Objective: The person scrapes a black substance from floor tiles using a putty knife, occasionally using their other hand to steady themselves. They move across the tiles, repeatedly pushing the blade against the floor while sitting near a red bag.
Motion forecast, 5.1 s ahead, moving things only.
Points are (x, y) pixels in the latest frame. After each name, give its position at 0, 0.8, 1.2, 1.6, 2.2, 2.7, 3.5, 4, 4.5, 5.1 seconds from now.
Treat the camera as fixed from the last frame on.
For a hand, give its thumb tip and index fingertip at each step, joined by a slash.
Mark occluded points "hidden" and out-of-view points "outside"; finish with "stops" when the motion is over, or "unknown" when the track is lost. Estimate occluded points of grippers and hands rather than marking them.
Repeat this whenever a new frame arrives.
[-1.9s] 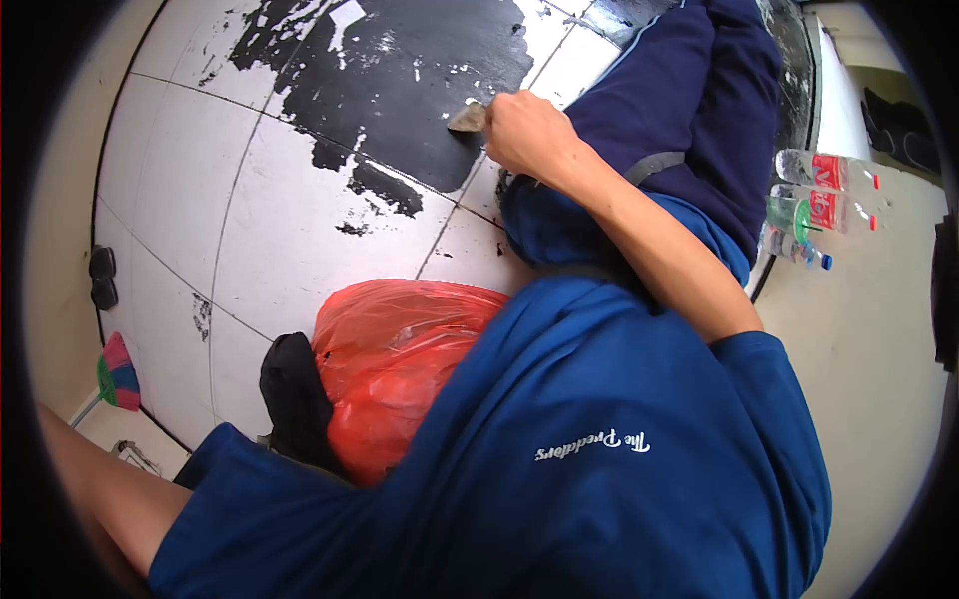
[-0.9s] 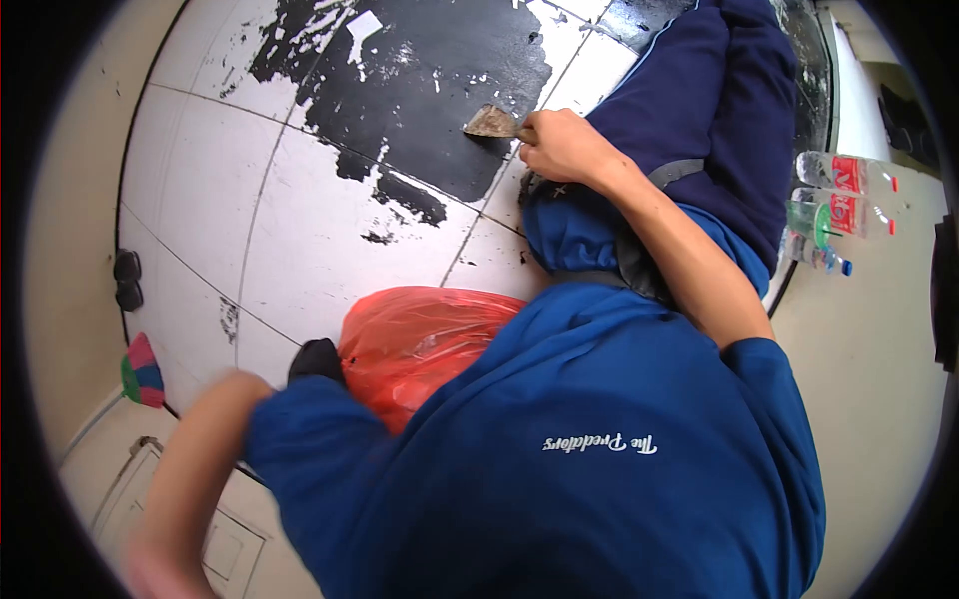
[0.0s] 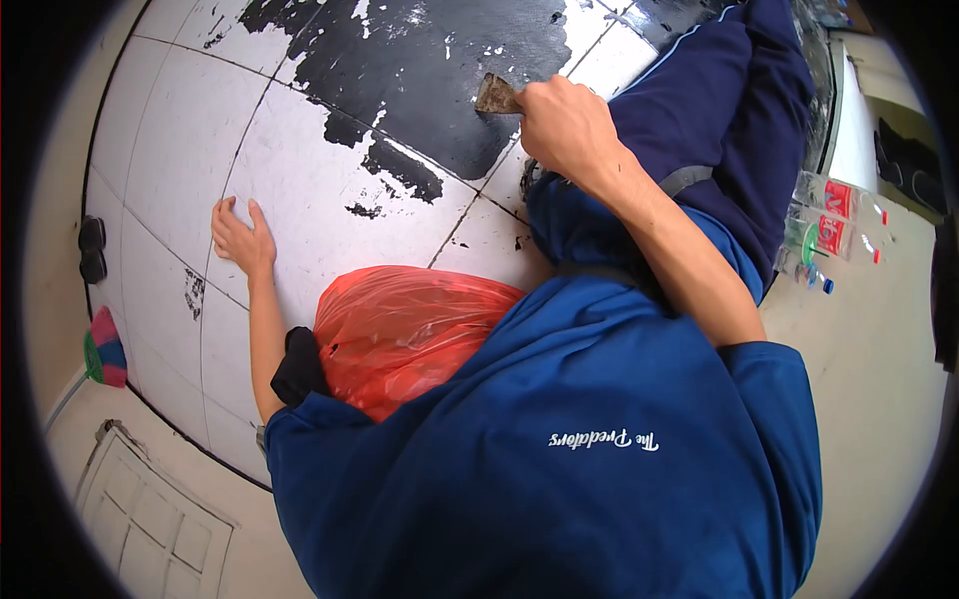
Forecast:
metal putty knife with wooden handle: (503, 97) (507, 79) (508, 91) (503, 91) (494, 79) (511, 75) (520, 90) (502, 83) stops
right hand: (537, 116)/(534, 111) (544, 110)/(539, 106) (541, 114)/(539, 109) (538, 115)/(536, 111) (528, 108)/(522, 100) (549, 101)/(548, 93) (547, 110)/(549, 102) (536, 110)/(538, 101) (536, 112)/(534, 103) (540, 96)/(540, 87)

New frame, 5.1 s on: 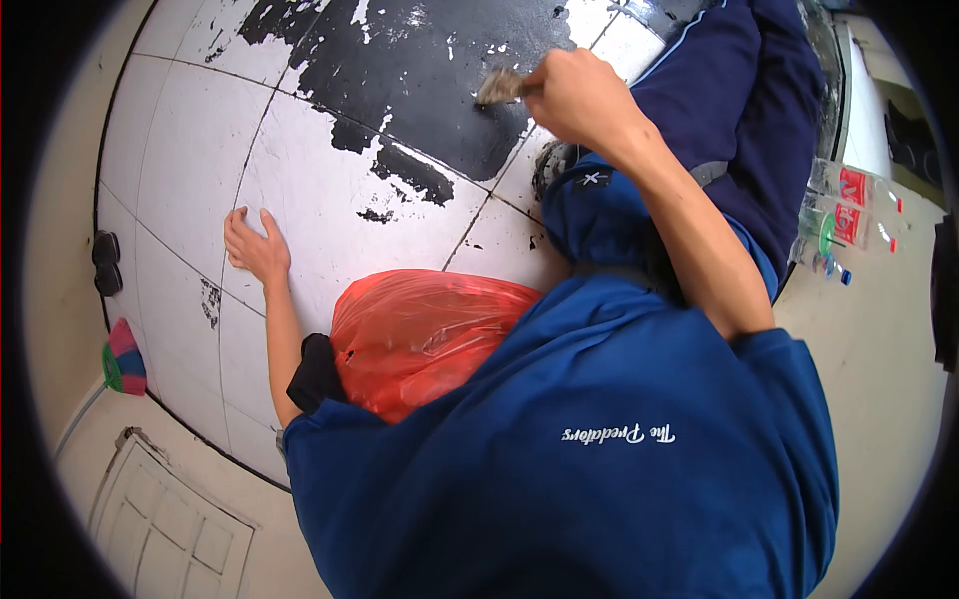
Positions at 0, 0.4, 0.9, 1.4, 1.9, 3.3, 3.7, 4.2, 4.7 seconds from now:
metal putty knife with wooden handle: (508, 87) (521, 84) (514, 89) (495, 72) (517, 93) (505, 91) (509, 79) (516, 56) (517, 60)
right hand: (544, 93)/(545, 84) (558, 100)/(547, 88) (552, 102)/(542, 90) (527, 93)/(518, 80) (552, 113)/(541, 99) (490, 85)/(521, 55) (483, 92)/(481, 65) (495, 77)/(502, 71) (493, 79)/(509, 78)

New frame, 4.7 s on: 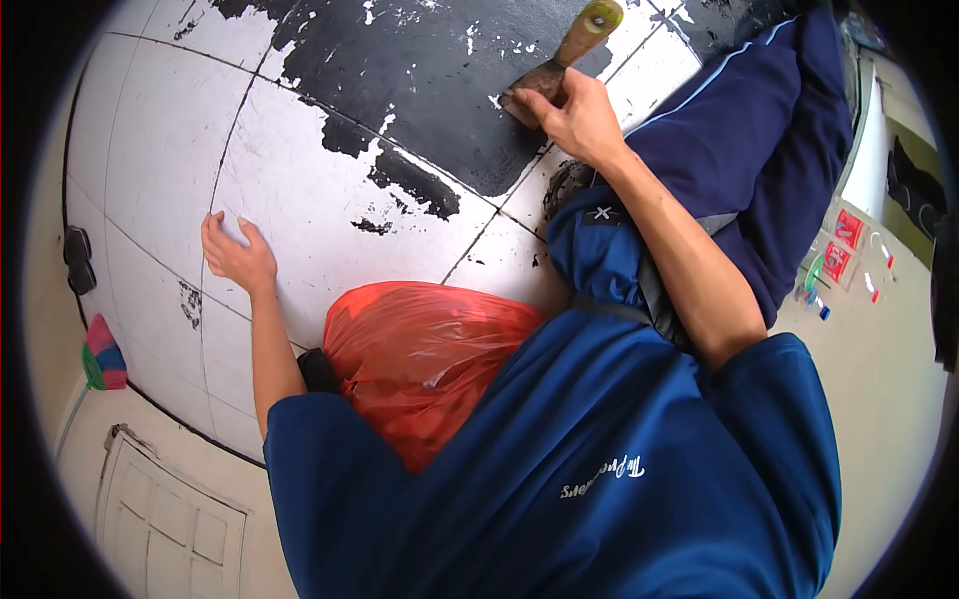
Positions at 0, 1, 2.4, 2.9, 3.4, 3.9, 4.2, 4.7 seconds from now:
metal putty knife with wooden handle: (551, 70) (535, 84) (546, 81) (568, 73) (520, 85) (565, 78) (563, 83) (565, 163)
right hand: (522, 90)/(538, 88) (514, 96)/(534, 93) (515, 94)/(528, 92) (529, 90)/(545, 94) (503, 101)/(514, 103) (526, 93)/(526, 76) (539, 107)/(533, 82) (576, 209)/(568, 169)

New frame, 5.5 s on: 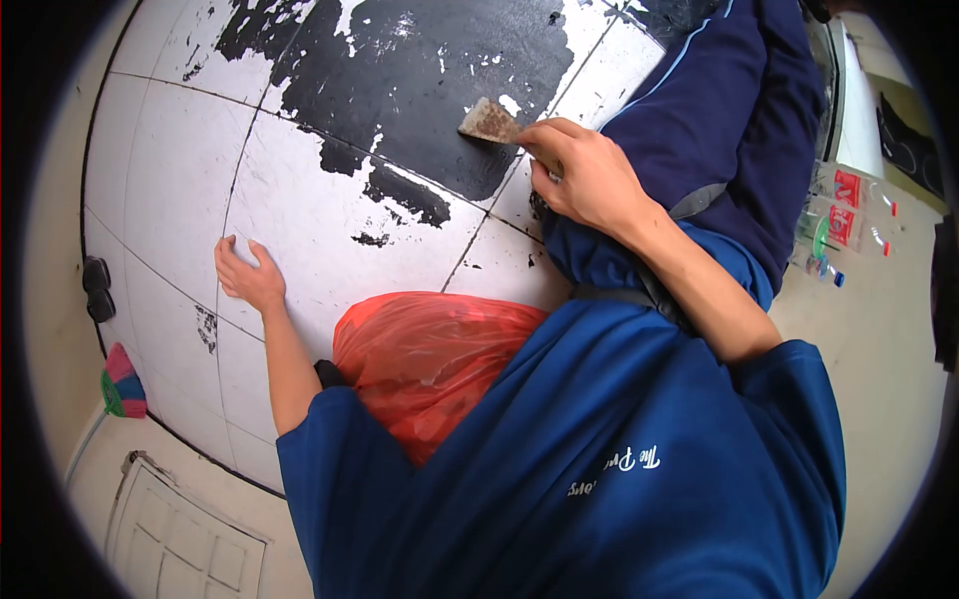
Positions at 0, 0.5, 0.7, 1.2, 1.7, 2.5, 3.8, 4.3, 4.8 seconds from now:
right hand: (544, 165)/(528, 141) (532, 153)/(530, 142) (538, 151)/(536, 140) (542, 151)/(542, 140) (538, 147)/(535, 135) (534, 141)/(534, 137) (524, 163)/(526, 151) (521, 152)/(520, 140) (518, 153)/(519, 145)

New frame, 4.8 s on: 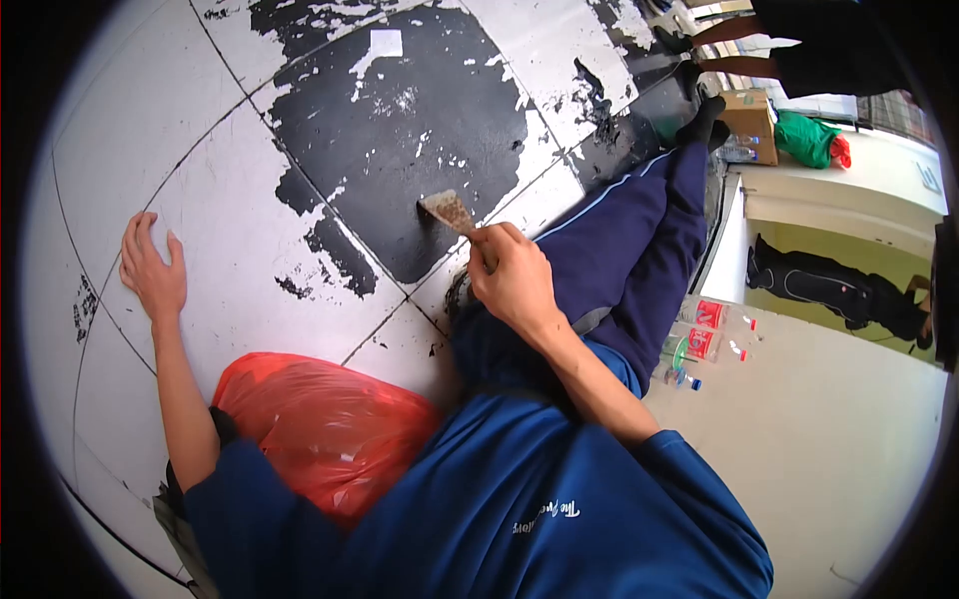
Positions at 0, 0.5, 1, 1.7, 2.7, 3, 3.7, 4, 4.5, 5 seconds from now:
metal putty knife with wooden handle: (454, 216) (455, 194) (457, 228) (463, 218) (457, 210) (444, 201) (450, 232) (452, 223) (457, 212) (488, 145)
right hand: (477, 250)/(478, 244) (474, 240)/(477, 235) (481, 263)/(484, 254) (480, 249)/(482, 238) (475, 261)/(472, 242) (465, 259)/(461, 239) (477, 270)/(468, 248) (474, 258)/(468, 238) (478, 257)/(475, 241) (491, 187)/(496, 175)

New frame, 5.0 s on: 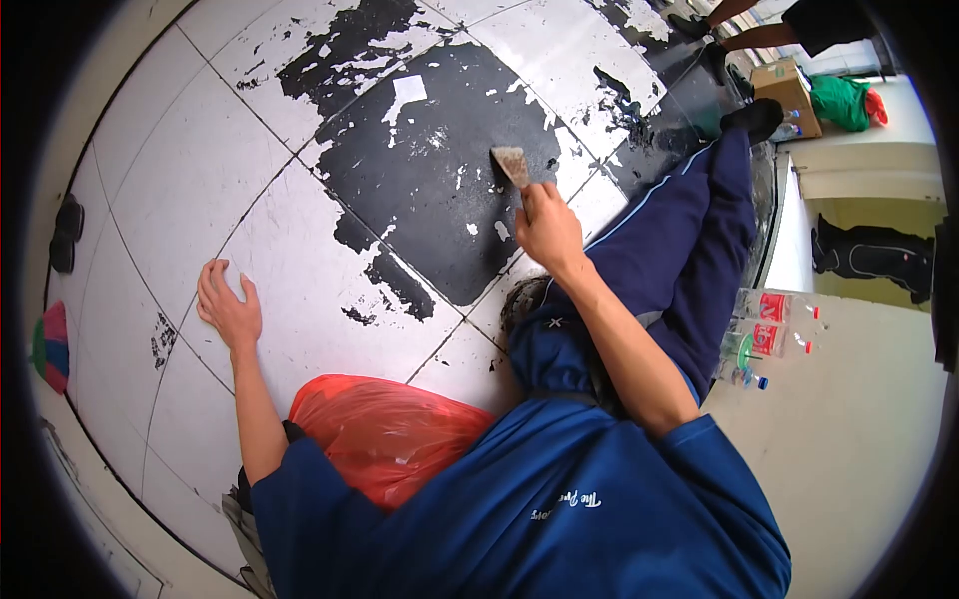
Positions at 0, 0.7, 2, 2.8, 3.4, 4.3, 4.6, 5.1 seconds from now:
metal putty knife with wooden handle: (515, 171) (497, 164) (518, 235) (505, 216) (514, 239) (518, 234) (520, 239) (512, 246)
right hand: (525, 209)/(528, 197) (518, 187)/(514, 173) (545, 249)/(537, 241) (531, 238)/(525, 232) (536, 254)/(531, 248) (537, 251)/(534, 249) (541, 255)/(537, 253) (524, 285)/(523, 278)

